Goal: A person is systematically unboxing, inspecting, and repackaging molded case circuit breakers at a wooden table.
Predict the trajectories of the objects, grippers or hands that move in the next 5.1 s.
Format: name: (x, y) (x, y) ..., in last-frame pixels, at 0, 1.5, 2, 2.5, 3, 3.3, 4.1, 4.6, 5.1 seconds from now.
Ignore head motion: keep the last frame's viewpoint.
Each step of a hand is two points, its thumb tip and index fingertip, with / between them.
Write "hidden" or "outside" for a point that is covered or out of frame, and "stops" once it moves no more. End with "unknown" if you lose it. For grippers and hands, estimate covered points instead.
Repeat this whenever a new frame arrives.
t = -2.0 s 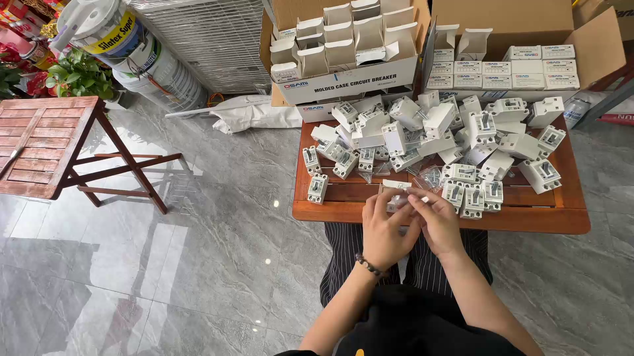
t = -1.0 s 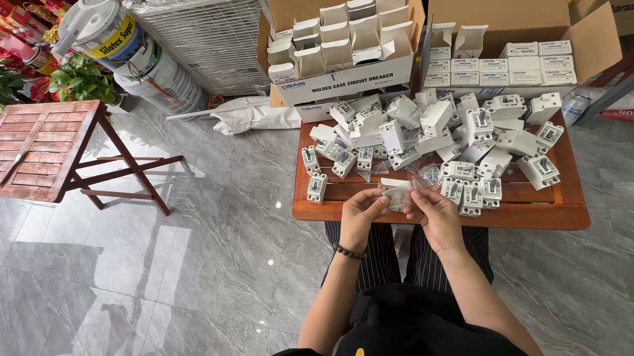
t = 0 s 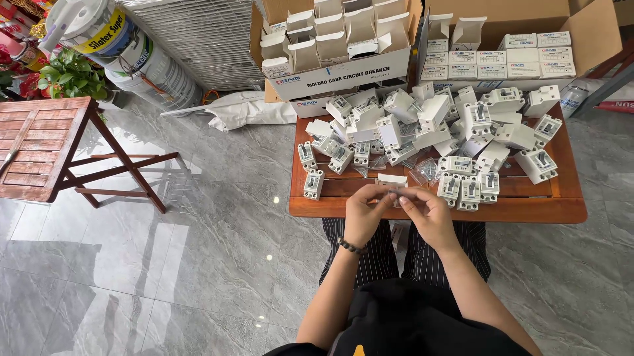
small white breaker box: (391, 183) (391, 190) (392, 190) (392, 189) (391, 187) (390, 188) (388, 190) (437, 157) outside
left hand: (393, 193)/(392, 186) (381, 201)/(378, 181) (381, 196)/(383, 184) (379, 196)/(384, 189) (380, 193)/(384, 187) (380, 194)/(384, 188) (381, 207)/(377, 190) (377, 204)/(372, 190) (376, 203)/(374, 193)
right hand: (397, 198)/(394, 192) (400, 194)/(399, 191) (401, 196)/(400, 183) (401, 192)/(399, 188) (398, 192)/(397, 187) (396, 194)/(395, 190) (386, 202)/(395, 195) (444, 170)/(425, 155) (539, 10)/outside

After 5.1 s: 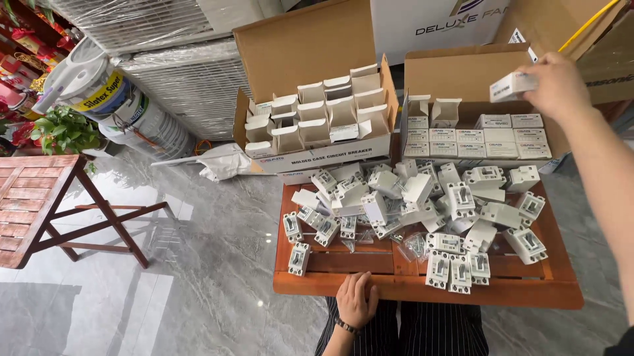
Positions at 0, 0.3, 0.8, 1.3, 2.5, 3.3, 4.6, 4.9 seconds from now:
small white breaker box: (512, 87) (527, 101) (517, 108) (521, 107) (528, 107) stops
small white breaker box: (445, 113) (445, 113) (445, 113) (445, 113) (447, 107) (409, 250) (388, 251) (390, 257)
left hand: (374, 285)/(371, 273) (373, 285)/(370, 275) (372, 285)/(370, 276) (371, 282)/(373, 277) (374, 279)/(378, 277) (389, 288)/(365, 256) (382, 276)/(359, 243) (388, 265)/(373, 237)
right hand: (520, 95)/(517, 70) (535, 108)/(533, 87) (530, 103)/(522, 100) (508, 114)/(512, 90) (450, 116)/(446, 115) (420, 262)/(417, 237) (427, 284)/(449, 255) (436, 292)/(452, 259)

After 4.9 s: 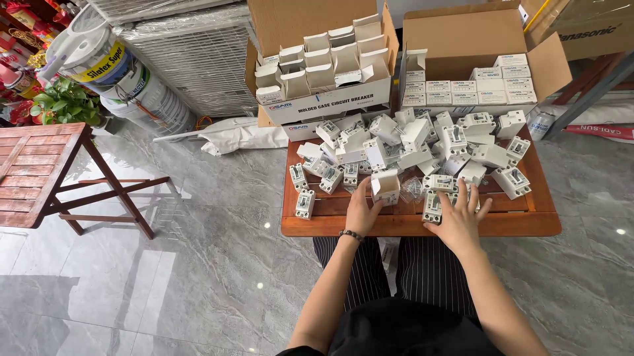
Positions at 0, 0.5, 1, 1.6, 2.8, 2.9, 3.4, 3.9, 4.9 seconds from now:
small white breaker box: (385, 187) (386, 207) (364, 201) stops
white circuit breaker: (433, 206) (430, 205) (408, 197) (395, 205) (389, 208) (389, 209) (395, 212) (392, 216) (390, 224)
left hand: (384, 201)/(370, 178) (377, 200)/(373, 193) (403, 209)/(398, 190) (372, 204)/(378, 191) (397, 227)/(375, 181) (397, 227)/(377, 182) (400, 234)/(385, 190) (393, 229)/(386, 189) (380, 205)/(387, 218)
right hand: (426, 225)/(440, 194) (424, 224)/(438, 196) (402, 214)/(418, 189) (413, 215)/(420, 185) (409, 223)/(404, 213) (408, 222)/(402, 203) (413, 223)/(405, 202) (415, 229)/(406, 213) (402, 224)/(390, 214)

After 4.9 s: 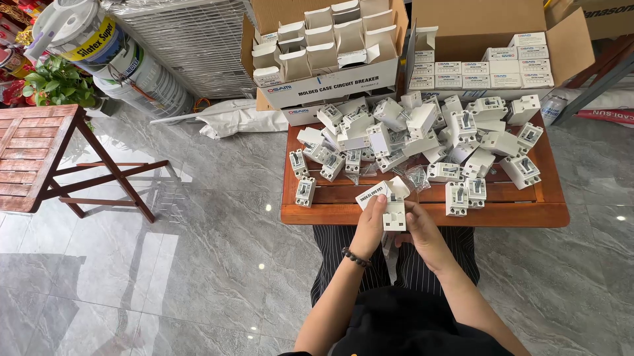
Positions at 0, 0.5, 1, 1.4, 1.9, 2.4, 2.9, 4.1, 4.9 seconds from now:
white circuit breaker: (394, 214) (408, 211) (417, 209) (410, 216) (419, 220) (416, 212) (415, 225) (402, 212) (402, 212)
left hand: (385, 194)/(391, 207) (385, 202)/(389, 205) (411, 228)/(400, 210) (415, 229)/(399, 200) (411, 229)/(412, 216) (409, 228)/(416, 218) (411, 237)/(413, 198) (405, 221)/(392, 210) (410, 222)/(390, 215)
right hand: (407, 214)/(395, 203) (438, 206)/(395, 207) (444, 200)/(406, 213) (433, 205)/(398, 213) (437, 194)/(402, 208) (432, 201)/(404, 204) (423, 206)/(407, 225) (402, 214)/(406, 190) (423, 203)/(411, 187)

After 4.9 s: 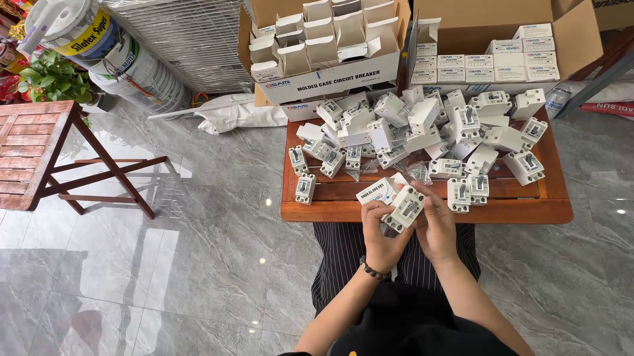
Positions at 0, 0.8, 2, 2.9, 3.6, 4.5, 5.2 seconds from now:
white circuit breaker: (404, 209) (401, 218) (400, 221) (405, 218) (371, 211) (381, 199) (372, 193)
left hand: (412, 219)/(392, 212) (418, 231)/(399, 223) (415, 230)/(400, 226) (392, 229)/(392, 207) (363, 203)/(360, 188) (361, 190)/(379, 193) (369, 195)/(358, 183)
right hand: (426, 199)/(414, 182) (416, 201)/(400, 189) (408, 211)/(396, 191) (411, 216)/(414, 175) (398, 204)/(403, 195) (386, 209)/(393, 193) (380, 210)/(383, 204)

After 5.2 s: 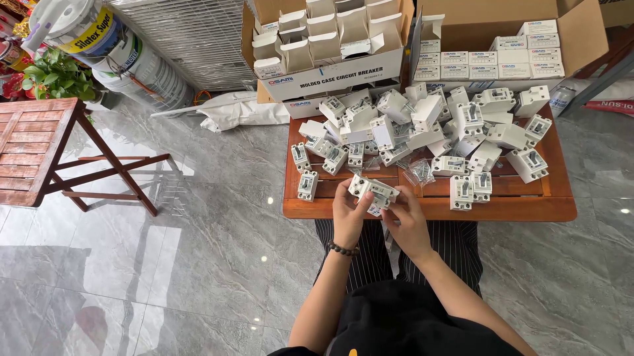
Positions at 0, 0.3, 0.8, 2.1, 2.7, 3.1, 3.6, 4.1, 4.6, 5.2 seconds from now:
white circuit breaker: (373, 191) (365, 192) (357, 192) (372, 195) (375, 196) (379, 195) (379, 194) (376, 197) hidden hidden
left hand: (371, 193)/(359, 181) (361, 190)/(351, 181) (356, 187)/(350, 180) (384, 195)/(369, 185) (378, 193)/(371, 186) (372, 191)/(369, 190) (371, 195)/(370, 189) (372, 197)/(370, 189) (376, 203)/(371, 191) (373, 207)/(371, 194)
right hand: (381, 208)/(384, 202) (380, 208)/(387, 202) (382, 207)/(385, 185) (382, 209)/(387, 182) (381, 207)/(387, 183) (380, 207)/(384, 185) (379, 206)/(383, 185) (380, 207)/(384, 201) (382, 208)/(389, 201) (394, 207)/(396, 211)

